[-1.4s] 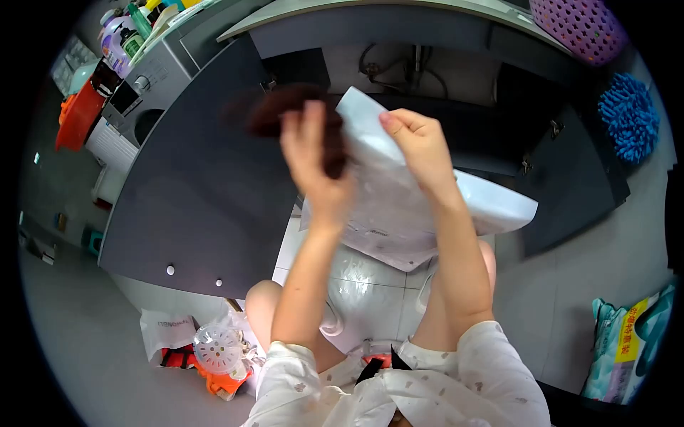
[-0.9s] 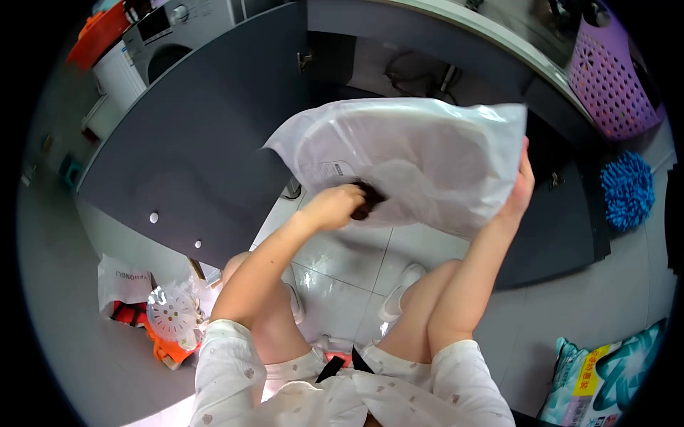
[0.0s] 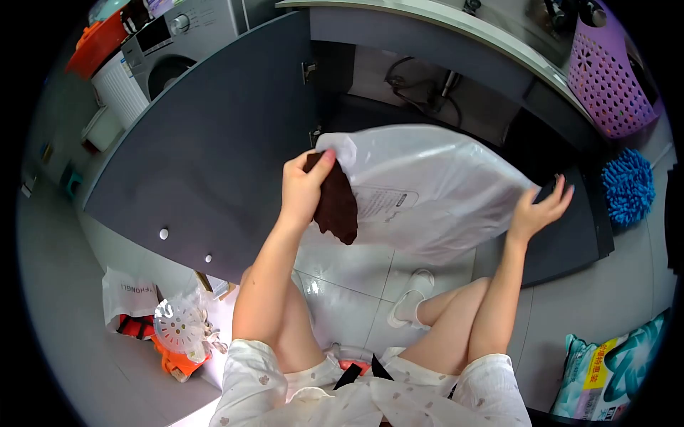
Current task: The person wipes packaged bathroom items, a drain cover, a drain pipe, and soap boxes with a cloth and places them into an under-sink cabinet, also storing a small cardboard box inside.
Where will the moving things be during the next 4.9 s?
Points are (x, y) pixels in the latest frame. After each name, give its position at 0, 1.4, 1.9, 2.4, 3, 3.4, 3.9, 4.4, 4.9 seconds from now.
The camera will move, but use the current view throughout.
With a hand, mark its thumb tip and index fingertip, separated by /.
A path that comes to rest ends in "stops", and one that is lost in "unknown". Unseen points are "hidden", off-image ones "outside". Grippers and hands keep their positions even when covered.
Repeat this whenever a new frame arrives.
dark brown cloth: (335, 201) (371, 181) (320, 168) (360, 203) (332, 208) (318, 207) (293, 202) (319, 185) (298, 186)
large flat white plastic package: (422, 192) (403, 214) (401, 229) (417, 199) (426, 219) (421, 218) (389, 199) (379, 177) (400, 205)
left hand: (330, 152)/(331, 167) (377, 190)/(370, 163) (299, 142)/(307, 141) (372, 227)/(370, 193) (333, 220)/(334, 205) (326, 189)/(322, 182) (267, 156)/(264, 143) (290, 155)/(294, 141) (307, 174)/(308, 165)
right hand: (535, 186)/(561, 178) (427, 163)/(419, 169) (390, 192)/(394, 187) (463, 150)/(463, 157) (524, 175)/(523, 178) (521, 176)/(519, 179) (519, 158)/(518, 160) (488, 159)/(467, 149) (491, 195)/(483, 194)

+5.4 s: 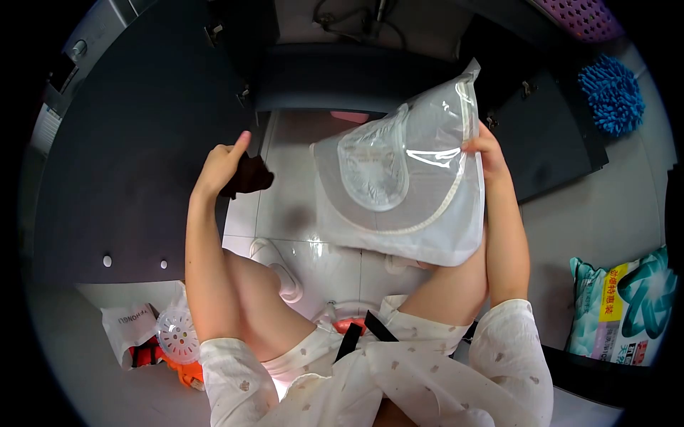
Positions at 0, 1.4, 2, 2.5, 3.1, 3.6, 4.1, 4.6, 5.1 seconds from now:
dark brown cloth: (250, 175) (234, 156) (305, 202) (311, 155) (291, 131) (285, 108) (333, 91) (331, 100) (336, 86)
large flat white plastic package: (400, 174) (311, 111) (391, 110) (410, 92) (344, 81) (324, 72) (324, 53) (324, 48) (324, 55)
left hand: (247, 140)/(240, 167) (283, 175)/(275, 179) (287, 162)/(292, 169) (302, 120)/(293, 125) (305, 94)/(302, 95) (292, 79)/(294, 81) (308, 69)/(310, 71) (314, 77)/(319, 86) (327, 54)/(331, 63)
right hand: (465, 148)/(449, 112) (462, 118)/(417, 131) (402, 132)/(416, 112) (455, 115)/(450, 104) (393, 83)/(380, 66) (380, 67)/(390, 61) (369, 69)/(365, 77) (367, 71)/(385, 55) (332, 80)/(333, 72)

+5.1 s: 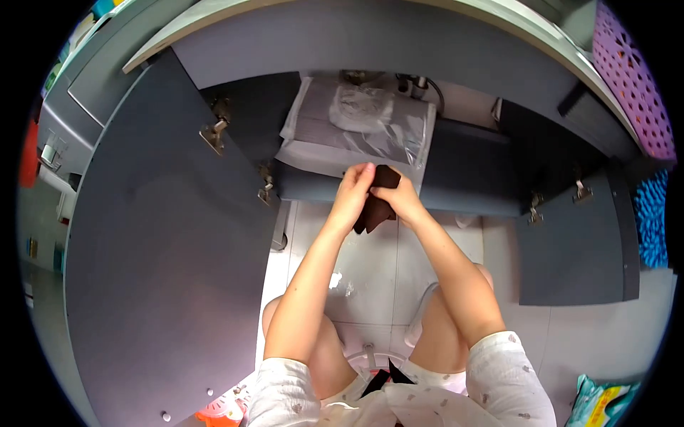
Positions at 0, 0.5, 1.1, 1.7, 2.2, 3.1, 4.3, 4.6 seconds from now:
dark brown cloth: (377, 200) (419, 227) (334, 309) outside (210, 412) outside (404, 250) (441, 210)
round translucent slotted drain cover: (233, 404) (233, 404) (233, 404) (233, 404) (204, 388) outside (316, 187) (327, 149)
right hand: (372, 188)/(372, 172) (440, 205)/(439, 199) (338, 289)/(335, 275) outside (187, 403)/(193, 396) outside (415, 221)/(401, 221) (440, 175)/(435, 177)

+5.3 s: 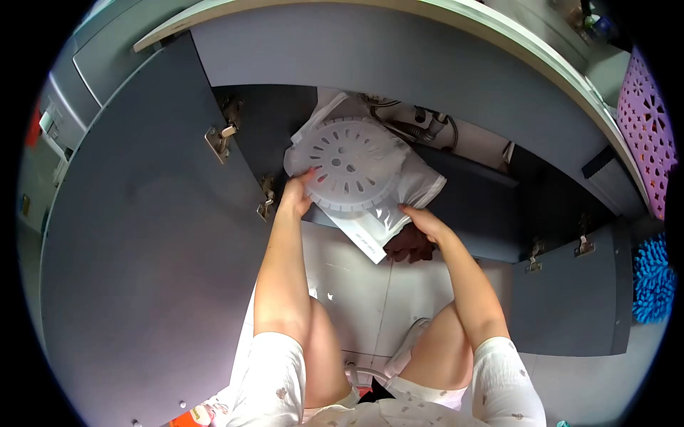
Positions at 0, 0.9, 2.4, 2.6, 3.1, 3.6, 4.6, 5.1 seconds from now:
dark brown cloth: (410, 244) (322, 209) (438, 150) (432, 164) (425, 200) (413, 249) (366, 168) (328, 273)
large flat white plastic package: (383, 187) (335, 120) (359, 127) (358, 120) (359, 113) (369, 112) stops
round translucent slotted drain cover: (343, 163) (340, 139) (354, 216) (379, 193) (398, 214) (377, 135) (350, 97) (350, 99)
left hand: (311, 166)/(315, 164) (287, 156)/(295, 151) (354, 152)/(360, 157) (354, 143)/(355, 142) (367, 144)/(365, 166) (303, 143)/(317, 148) (309, 155)/(309, 157) (317, 241)/(319, 248)
right hand: (398, 205)/(397, 208) (325, 165)/(329, 157) (426, 112)/(441, 103) (411, 140)/(424, 123) (397, 142)/(403, 123) (403, 212)/(382, 207) (352, 117)/(360, 136) (333, 253)/(337, 209)

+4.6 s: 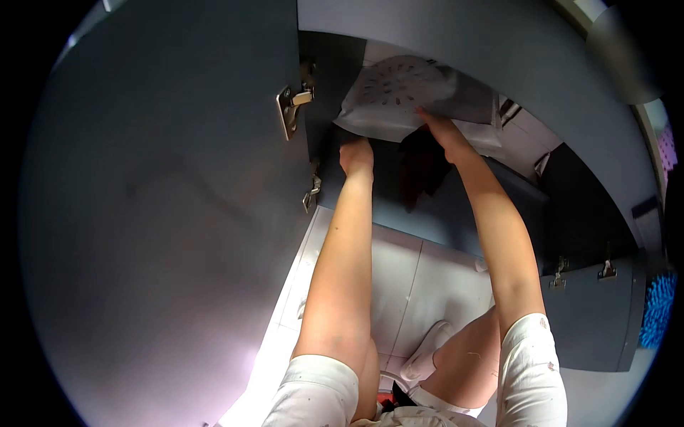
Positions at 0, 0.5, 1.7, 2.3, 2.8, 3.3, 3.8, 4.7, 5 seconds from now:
dark brown cloth: (423, 165) (411, 289) (229, 405) outside hidden (521, 387) (459, 364) (479, 372) (518, 311)
green and white pads in clear wrapper: hidden outside (193, 393) outside hidden (468, 395) (419, 350) (460, 369) (451, 378)
left hand: (359, 141)/(357, 144) (431, 260)/(408, 260) (194, 408)/(196, 405) outside unknown
right hand: (418, 109)/(419, 129) (431, 270)/(432, 217) (222, 402)/(216, 386) outside unknown

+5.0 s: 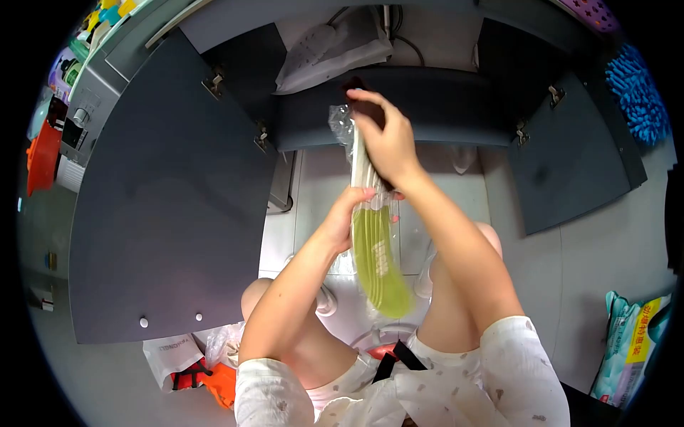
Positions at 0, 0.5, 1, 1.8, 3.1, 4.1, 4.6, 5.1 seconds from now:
dark brown cloth: (369, 113) (304, 176) (418, 221) (403, 192) (388, 177) (387, 229) (360, 158) (356, 84)
green and white pads in clear wrapper: (372, 211) (310, 207) (310, 179) (347, 171) (348, 139) (314, 126) (326, 85) (319, 45)
left hand: (366, 185)/(390, 178) (256, 168)/(276, 147) (261, 149)/(277, 135) (328, 163)/(337, 137) (337, 136)/(290, 117) (288, 117)/(296, 114) (312, 87)/(317, 90) (307, 96)/(306, 101)
right hand: (354, 123)/(355, 93) (304, 229)/(288, 190) (397, 213)/(393, 203) (371, 180)/(369, 154) (364, 178)/(363, 152) (379, 171)/(369, 184) (362, 124)/(359, 126) (351, 55)/(352, 58)

